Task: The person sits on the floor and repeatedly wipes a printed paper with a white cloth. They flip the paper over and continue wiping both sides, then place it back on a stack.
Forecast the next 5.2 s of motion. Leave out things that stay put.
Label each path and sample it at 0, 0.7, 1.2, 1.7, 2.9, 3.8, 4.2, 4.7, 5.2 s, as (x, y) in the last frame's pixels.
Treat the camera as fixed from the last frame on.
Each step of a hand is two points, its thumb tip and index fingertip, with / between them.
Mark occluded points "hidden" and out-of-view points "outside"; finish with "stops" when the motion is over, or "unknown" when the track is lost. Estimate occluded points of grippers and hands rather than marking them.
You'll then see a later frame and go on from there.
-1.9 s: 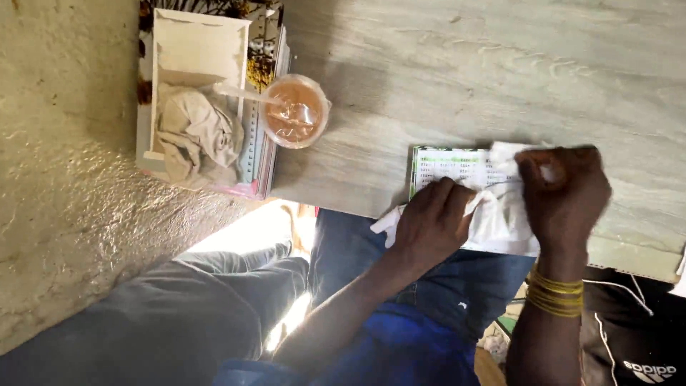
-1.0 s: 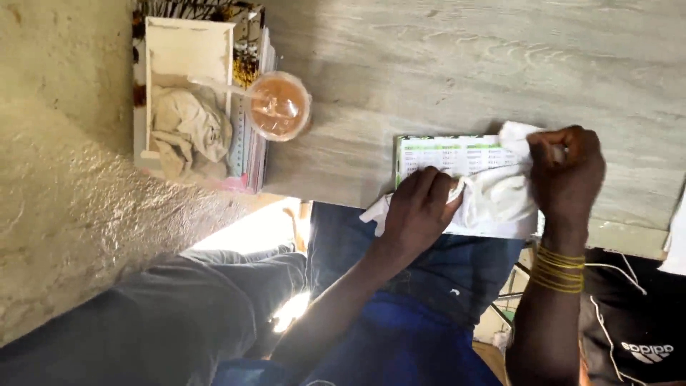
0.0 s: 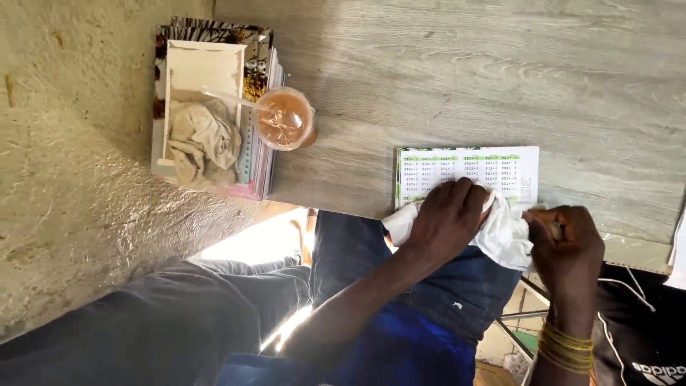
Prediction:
white cloth: (499, 227) (476, 221) (474, 223) (484, 209) (461, 173) (470, 219) (457, 199) (457, 182) (455, 220)
printed paper booklet with green tables: (467, 177) (482, 187) (481, 179) (477, 176) (458, 214) (455, 186) (458, 171) (462, 207) (514, 189)
left hand: (487, 197)/(476, 203) (463, 192)/(454, 186) (452, 191)/(443, 185) (451, 190)/(443, 184) (434, 155)/(437, 150) (398, 225)/(412, 222) (396, 203)/(410, 201) (409, 183)/(421, 179) (426, 207)/(439, 207)
right hand: (530, 215)/(536, 218) (534, 238)/(539, 244) (512, 239)/(518, 237) (545, 185)/(553, 194) (509, 151)/(516, 159) (509, 152)/(517, 159) (508, 151)/(516, 159) (511, 154)/(517, 159) (426, 152)/(440, 154)

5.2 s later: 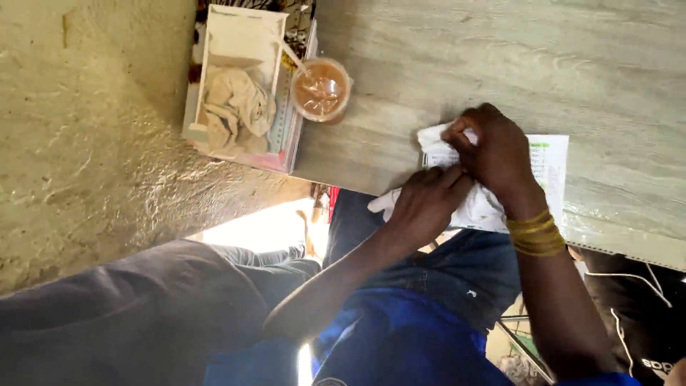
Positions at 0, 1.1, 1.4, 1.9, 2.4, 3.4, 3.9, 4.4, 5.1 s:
white cloth: (478, 202) (495, 222) (527, 233) (532, 228) (543, 212) stops
printed paper booklet with green tables: (536, 177) (514, 172) (512, 155) (517, 143) (512, 133) (513, 131) (507, 131) (509, 127) (504, 134)
left hand: (450, 186)/(464, 187) (441, 195)/(461, 197) (508, 200)/(518, 205) (497, 198)/(517, 200) (506, 192)/(520, 198) stops
right hand: (452, 133)/(465, 137) (550, 217)/(557, 225) (559, 224)/(560, 222) (562, 181)/(571, 196) (568, 138)/(575, 151) (570, 136)/(573, 147) (571, 139)/(572, 148) (573, 152)/(567, 157) (578, 141)/(571, 145)

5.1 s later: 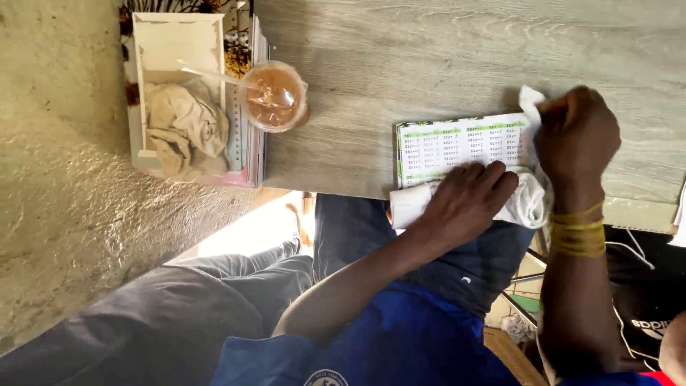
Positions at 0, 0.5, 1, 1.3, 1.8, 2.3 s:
white cloth: (523, 197) (507, 216) (494, 225) (495, 215) (476, 159) outside
printed paper booklet with green tables: (465, 154) (475, 161) (477, 166) (474, 157) (444, 205) (489, 316)
left hand: (484, 182)/(498, 191) (480, 189)/(494, 189) (482, 206)/(487, 214) (473, 193)/(488, 186) (456, 142)/(467, 130) (482, 330)/(481, 283)
right hand: (556, 115)/(549, 120) (544, 214)/(545, 215) (522, 205)/(528, 213) (513, 159)/(519, 161) (509, 168)/(513, 170) outside/(674, 212)

